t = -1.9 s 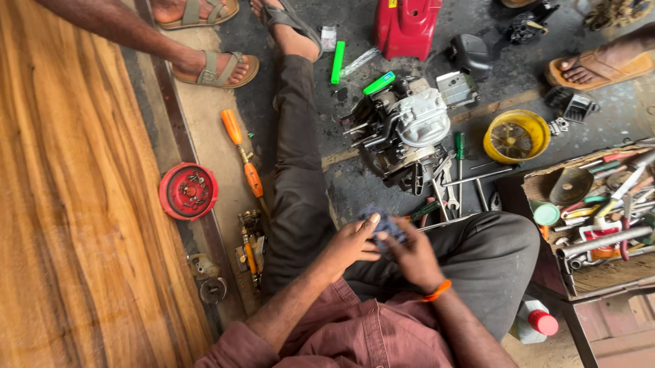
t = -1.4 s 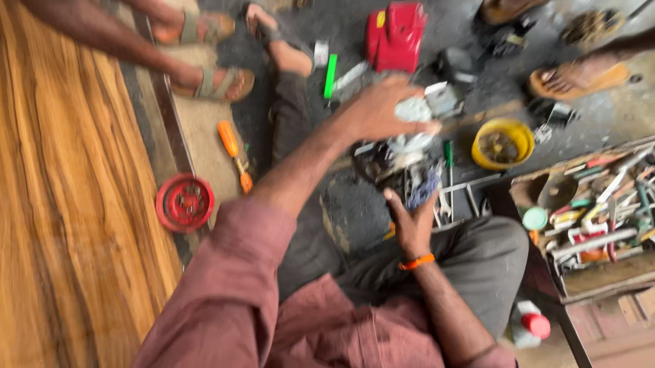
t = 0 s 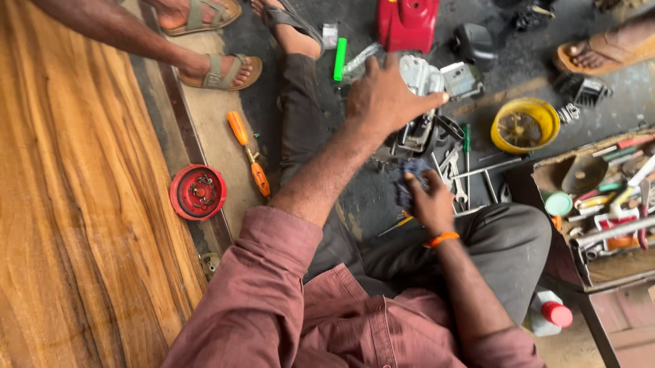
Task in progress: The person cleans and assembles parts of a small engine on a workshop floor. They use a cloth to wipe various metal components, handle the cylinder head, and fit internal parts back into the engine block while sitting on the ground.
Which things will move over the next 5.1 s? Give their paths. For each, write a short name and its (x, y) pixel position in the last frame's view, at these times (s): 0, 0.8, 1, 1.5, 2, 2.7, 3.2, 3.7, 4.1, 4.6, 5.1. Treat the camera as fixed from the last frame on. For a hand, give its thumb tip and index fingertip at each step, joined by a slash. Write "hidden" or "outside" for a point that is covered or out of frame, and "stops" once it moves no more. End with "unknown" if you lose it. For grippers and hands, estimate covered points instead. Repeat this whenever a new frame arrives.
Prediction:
blue-grey cleaning cloth: (411, 179) (389, 172) (384, 176) (373, 185) (362, 194) (357, 196) (356, 196) (373, 168) (387, 149) (392, 152) (396, 156)
left hand: (442, 105)/(389, 54) (444, 102)/(389, 53) (444, 102)/(390, 51) (444, 99)/(388, 51) stops
right hand: (409, 179)/(422, 180) (379, 163)/(392, 158) (364, 175)/(377, 163) (367, 178)/(383, 167) (363, 170)/(372, 149) (358, 171)/(368, 154) (356, 168)/(372, 154) (373, 169)/(382, 151) (366, 172)/(375, 149) (401, 161)/(414, 139) (399, 159)/(407, 147)

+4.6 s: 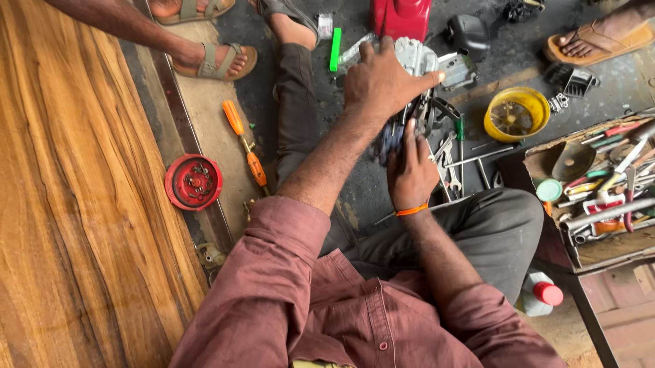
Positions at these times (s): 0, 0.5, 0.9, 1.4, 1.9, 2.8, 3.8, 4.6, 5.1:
blue-grey cleaning cloth: (390, 143) (394, 148) (381, 155) (381, 163) (497, 158) (439, 195) (401, 184) stops
small metal engine block: (410, 96) (414, 99) (397, 102) (406, 104) (396, 106) (409, 101) (409, 101) (392, 123) (383, 129)
left hand: (438, 83)/(383, 40) (442, 85)/(386, 42) (434, 91)/(382, 49) (441, 90)/(386, 48) (425, 78)/(382, 47) (359, 172)/(367, 175) (327, 97)/(328, 90) (359, 62)/(382, 68) (378, 87)/(364, 86)
right hand: (399, 153)/(412, 130) (397, 151)/(405, 138) (386, 152)/(398, 137) (392, 171)/(397, 160) (516, 140)/(496, 126) (452, 184)/(453, 180) (462, 159)/(463, 151) (432, 163)/(433, 138) (418, 146)/(414, 144)

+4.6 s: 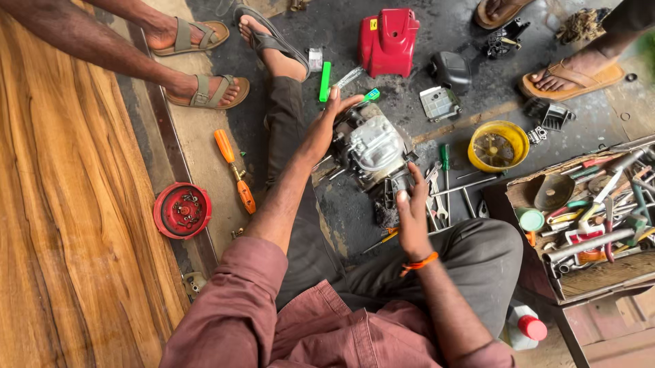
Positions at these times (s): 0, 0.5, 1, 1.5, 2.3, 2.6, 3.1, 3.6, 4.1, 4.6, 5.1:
blue-grey cleaning cloth: (387, 212) (387, 212) (387, 212) (387, 212) (387, 212) (389, 214) (392, 217) (394, 220) (551, 160) (560, 108) (541, 120)
small metal engine block: (372, 149) (364, 155) (389, 138) (400, 148) (395, 152) (387, 178) (381, 174) (375, 157) stops
black and silver engine cover: (550, 114) (550, 114) (550, 114) (550, 114) (550, 114) (550, 114) (550, 114) (550, 114) (550, 114) (550, 114) (551, 98)
left hand: (336, 95)/(360, 99) (355, 119)/(344, 116) (361, 65)/(399, 84) (390, 82)/(416, 97) (346, 122)/(349, 119) (346, 131)/(357, 128) (342, 134)/(334, 119) (332, 157)/(309, 130) (296, 195)/(251, 173) (290, 182)/(249, 163) (289, 182)/(246, 160)
right hand: (409, 190)/(410, 165) (396, 173)/(394, 170) (396, 178)/(436, 167) (389, 193)/(431, 182) (420, 158)/(399, 165) (408, 192)/(390, 187) (396, 213)/(406, 198) (395, 225)/(400, 218) (589, 135)/(583, 136) (586, 80)/(589, 91) (535, 104)/(583, 94)

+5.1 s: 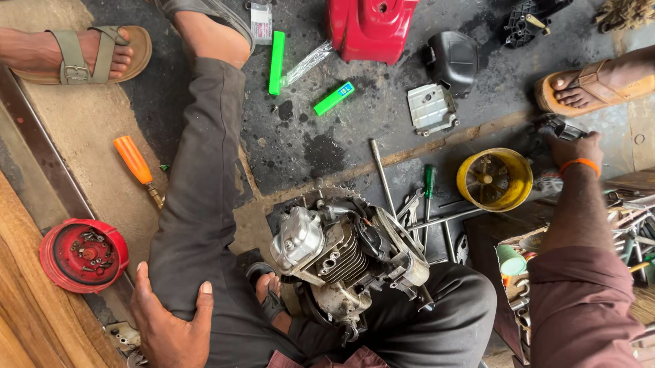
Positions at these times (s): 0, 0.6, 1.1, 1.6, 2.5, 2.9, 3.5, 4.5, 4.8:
blue-grey cleaning cloth: (541, 158) (534, 189) outside outside outside outside outside outside outside
black and silver engine cover: (561, 128) (545, 117) (367, 304) (328, 337) (317, 301) (310, 297) (291, 310) (306, 319) (302, 334)
left hand: (210, 286)/(139, 265) (201, 321)/(136, 306) outside/(304, 353) outside outside/(313, 350) outside/(303, 349) outside/(284, 358) outside outside
right hand: (541, 136)/(600, 133) (581, 153)/(544, 153) outside (368, 364)/(358, 357) outside outside outside outside outside

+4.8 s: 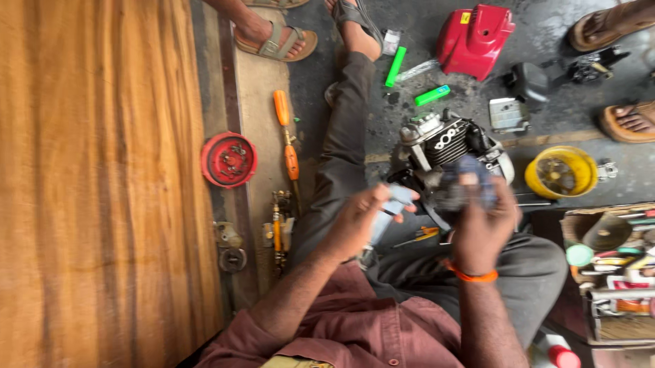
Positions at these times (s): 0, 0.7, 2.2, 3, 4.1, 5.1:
blue-grey cleaning cloth: (463, 186) (412, 204) (554, 246) (423, 212) (427, 209) (423, 245)
black and silver engine cover: (389, 210) (396, 195) (394, 219) (393, 212) stops
left hand: (387, 189)/(413, 194) (385, 162)/(417, 168) (391, 182)/(411, 195) (390, 165)/(407, 181) (390, 168)/(406, 181) (379, 160)/(404, 161)
right hand: (458, 182)/(460, 185) (437, 218)/(436, 202) (605, 199)/(548, 209) (428, 215)/(438, 201) (419, 209)/(420, 203) (414, 234)/(410, 219)

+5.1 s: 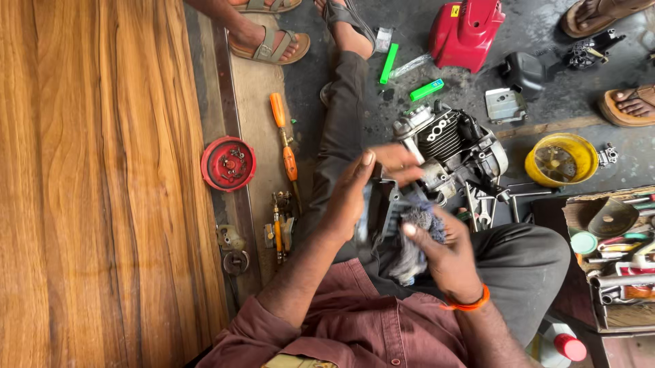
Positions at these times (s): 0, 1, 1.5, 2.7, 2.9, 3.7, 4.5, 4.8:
blue-grey cleaning cloth: (417, 241) (404, 201) (401, 209) (383, 231) (372, 254) (440, 170) (506, 172) (491, 179)
black and silver engine cover: (383, 212) (376, 186) (381, 190) (372, 198) (346, 173) (341, 181) (381, 166) (384, 150)
left hand: (370, 156)/(395, 157) (351, 158)/(391, 166) (360, 163)/(394, 169) (393, 182)/(399, 178) (351, 155)/(369, 153) (356, 172)/(362, 171) (414, 170)/(381, 138) (413, 150)/(386, 127)
right hand: (408, 230)/(404, 216) (403, 228)/(396, 206) (401, 227)/(402, 201) (373, 249)/(383, 217) (375, 262)/(372, 238) (449, 187)/(459, 168) (487, 173)/(504, 160) (493, 193)/(503, 173)

